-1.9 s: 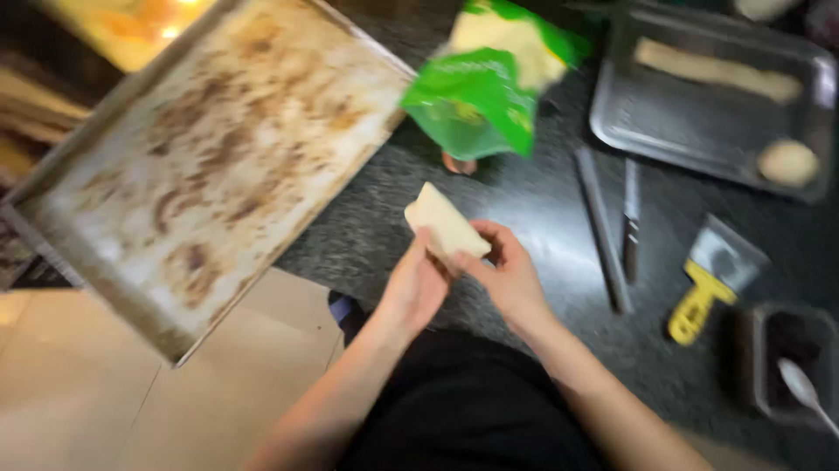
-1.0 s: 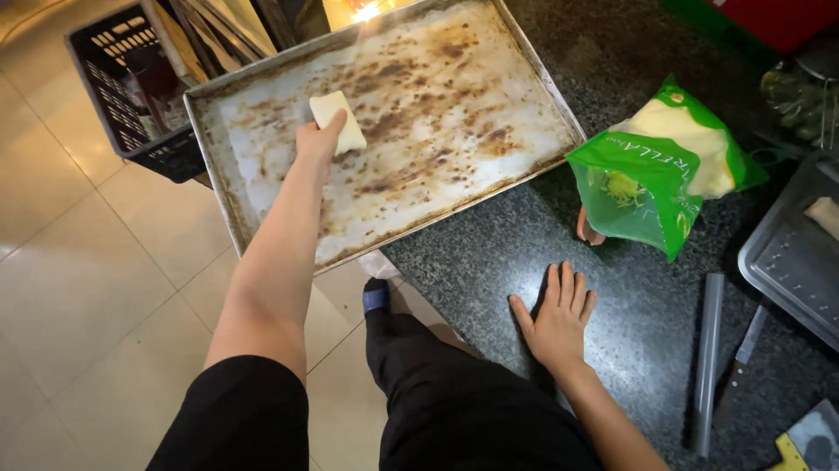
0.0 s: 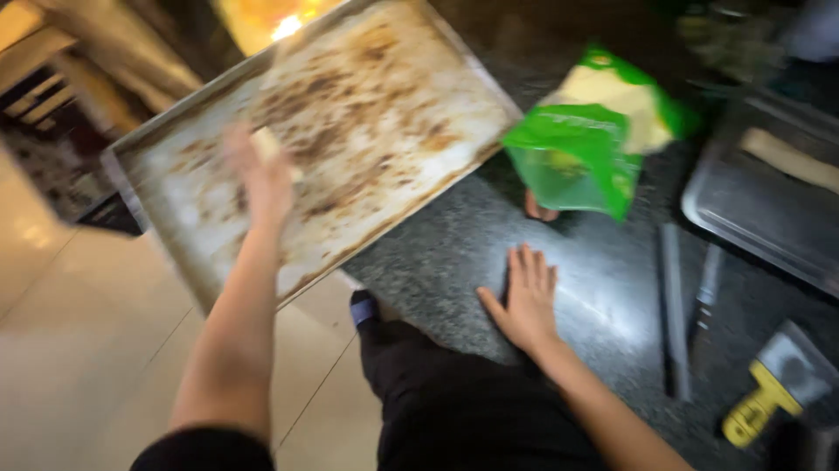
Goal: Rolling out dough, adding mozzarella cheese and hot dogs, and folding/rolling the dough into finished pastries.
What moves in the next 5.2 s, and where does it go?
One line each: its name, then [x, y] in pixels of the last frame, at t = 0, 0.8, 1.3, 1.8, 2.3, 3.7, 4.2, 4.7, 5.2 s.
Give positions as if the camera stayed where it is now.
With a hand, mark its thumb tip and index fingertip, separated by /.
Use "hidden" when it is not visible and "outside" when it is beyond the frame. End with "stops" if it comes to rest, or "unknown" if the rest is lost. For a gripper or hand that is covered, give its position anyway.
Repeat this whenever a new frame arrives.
round piece of dough: outside outside outside outside outside [587, 290] [581, 297] [570, 299] [612, 323]
left hand: [284, 150]/[244, 124] [650, 286]/[676, 257] [644, 282]/[659, 246] [647, 279]/[658, 249] [644, 278]/[658, 249] [599, 277]/[580, 264] [600, 314]/[596, 274] [594, 316]/[566, 292] [628, 354]/[648, 312]
right hand: [481, 292]/[517, 249] [716, 376]/[721, 365] outside [825, 320]/outside [778, 287]/outside [593, 332]/[618, 315] [643, 352]/[680, 343] [638, 350]/[663, 342] [644, 351]/[666, 342]

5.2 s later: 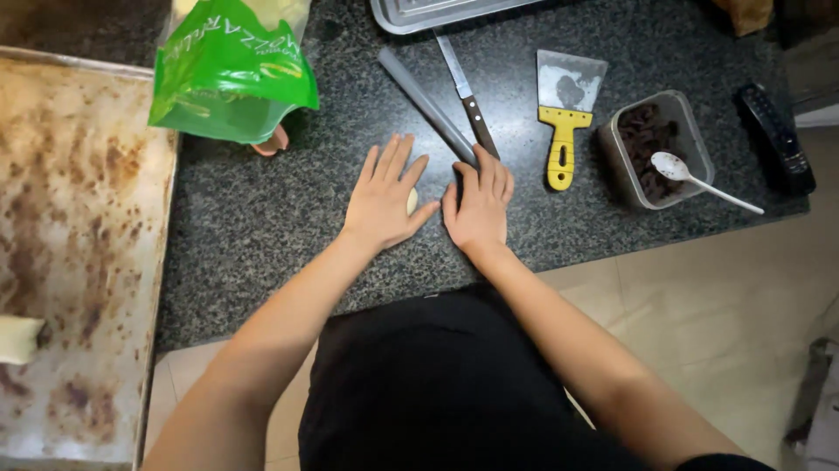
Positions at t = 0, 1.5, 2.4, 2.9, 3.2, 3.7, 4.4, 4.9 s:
gray rolling pin: [431, 113] [477, 111] [365, 193] [380, 186] [376, 187] [371, 174] [367, 160] [374, 165]
left hand: [437, 205]/[423, 156] [439, 187]/[419, 139] [329, 199]/[298, 162] [346, 191]/[313, 155] [341, 186]/[326, 140] [345, 179]/[338, 123] [345, 177]/[341, 120] [349, 164]/[331, 104]
right hand: [451, 187]/[460, 163] [510, 188]/[517, 163] [424, 188]/[415, 168] [424, 154]/[422, 150] [433, 154]/[415, 108] [417, 151]/[415, 104] [412, 146]/[407, 102] [404, 129]/[409, 82]

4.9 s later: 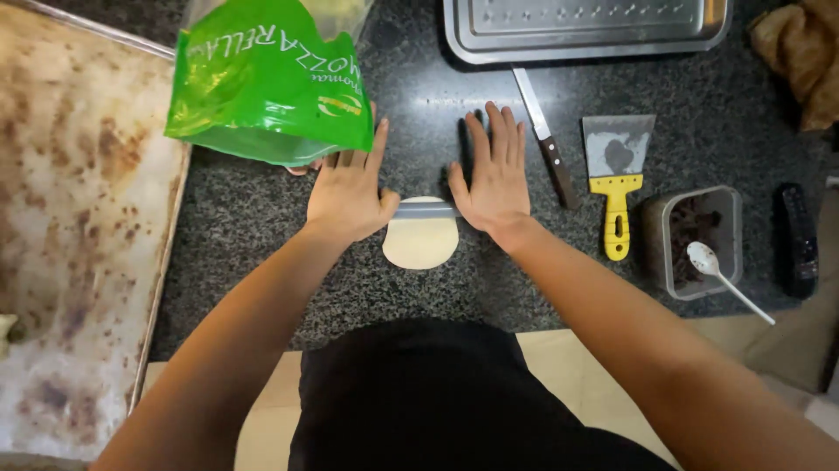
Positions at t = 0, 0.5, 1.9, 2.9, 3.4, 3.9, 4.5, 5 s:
gray rolling pin: [422, 209] [423, 198] [424, 202] [423, 265] [426, 257] [419, 249] [427, 265] [422, 288]
left hand: [387, 190]/[378, 119] [394, 180]/[383, 99] [392, 177]/[373, 112] [394, 293]/[388, 255] [370, 235]/[363, 208] [369, 224]/[336, 169] [387, 232]/[356, 174] [385, 275]/[350, 234]
right hand: [454, 164]/[472, 114] [450, 149]/[477, 105] [453, 157]/[467, 139] [475, 274]/[471, 247] [474, 243]/[471, 227] [479, 218]/[485, 165] [471, 203]/[494, 170] [448, 269]/[466, 227]

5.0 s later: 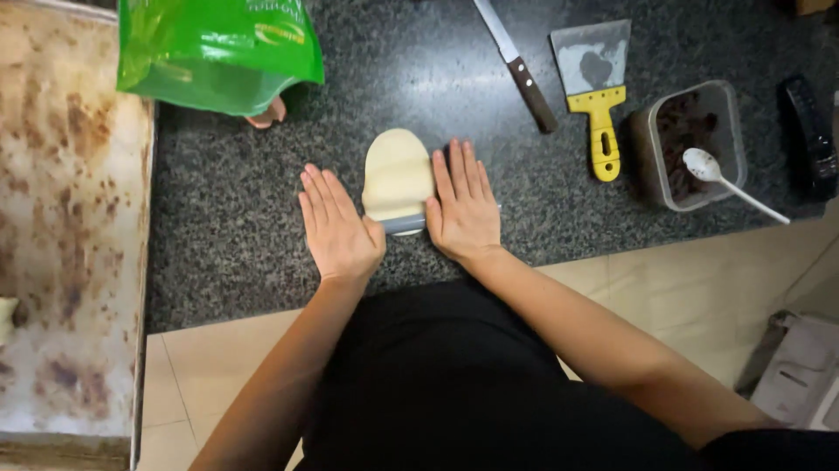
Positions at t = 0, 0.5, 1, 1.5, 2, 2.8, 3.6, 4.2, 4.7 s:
gray rolling pin: [404, 224] [406, 234] [405, 209] [406, 227] [412, 226] [419, 184] [405, 186] [415, 185] [427, 180]
left hand: [366, 216]/[323, 174] [372, 232]/[335, 191] [368, 184]/[331, 131] [375, 225]/[338, 178] [383, 220]/[343, 170] [439, 125]/[448, 95] [425, 134]/[471, 86] [450, 122]/[493, 65] [478, 120]/[526, 44]
right hand: [428, 202]/[439, 153] [433, 222]/[454, 176] [429, 162]/[455, 112] [431, 207]/[457, 152] [433, 212]/[463, 158] [411, 215]/[440, 211] [381, 211]/[431, 187] [387, 208]/[472, 182] [416, 208]/[496, 178]

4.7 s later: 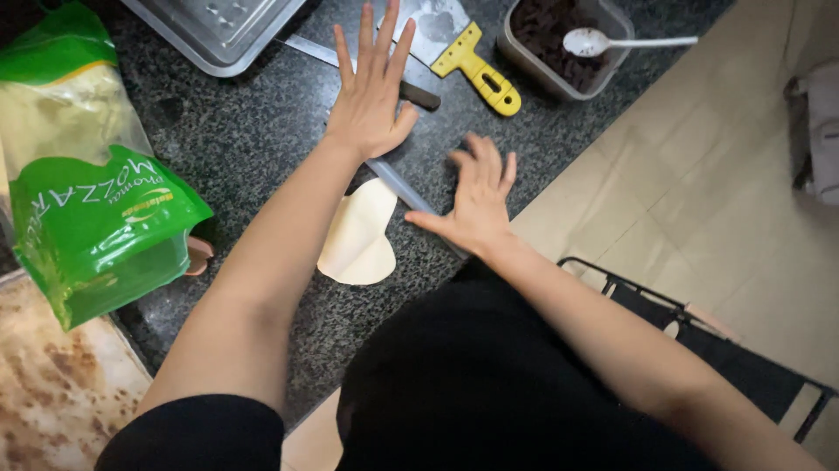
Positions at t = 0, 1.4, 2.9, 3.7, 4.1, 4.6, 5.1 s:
gray rolling pin: [401, 188] [345, 239] [352, 245] [321, 253] [308, 266] [385, 56] [381, 59]
left hand: [411, 108]/[408, 17] [391, 263]/[329, 281] [378, 282]/[352, 292] [330, 284]/[289, 319] [321, 314]/[295, 325] [196, 220]/[169, 211] [196, 175]/[176, 164]
right hand: [408, 218]/[459, 147] [297, 249]/[286, 253] [287, 261]/[271, 258] [234, 291]/[172, 316] [295, 308]/[264, 307] [467, 102]/[454, 72] [462, 140]/[450, 115]

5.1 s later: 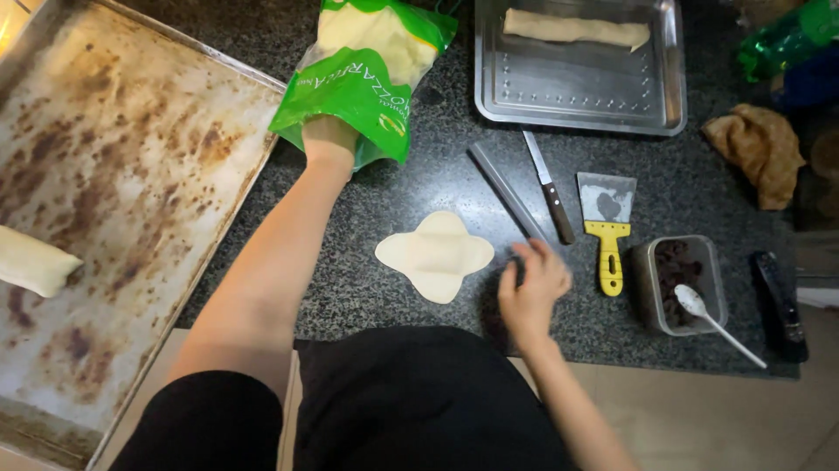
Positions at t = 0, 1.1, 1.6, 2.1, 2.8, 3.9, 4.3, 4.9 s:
handful of shredded mozzarella: hidden hidden hidden hidden [342, 145] [412, 241] [414, 239] [422, 244]
left hand: [345, 137]/[345, 122] [315, 124]/[316, 129] [308, 128]/[321, 124] [300, 128]/[312, 124] [315, 131]/[320, 121] [410, 250]/[415, 223] [420, 246]/[417, 227] [418, 243]/[416, 236]
right hand: [513, 266]/[521, 246] [379, 215]/[367, 199] [337, 125]/[333, 105] [339, 124]/[342, 108] [354, 144]/[348, 134] [426, 247]/[417, 236] [423, 249]/[422, 228] [432, 245]/[434, 231]

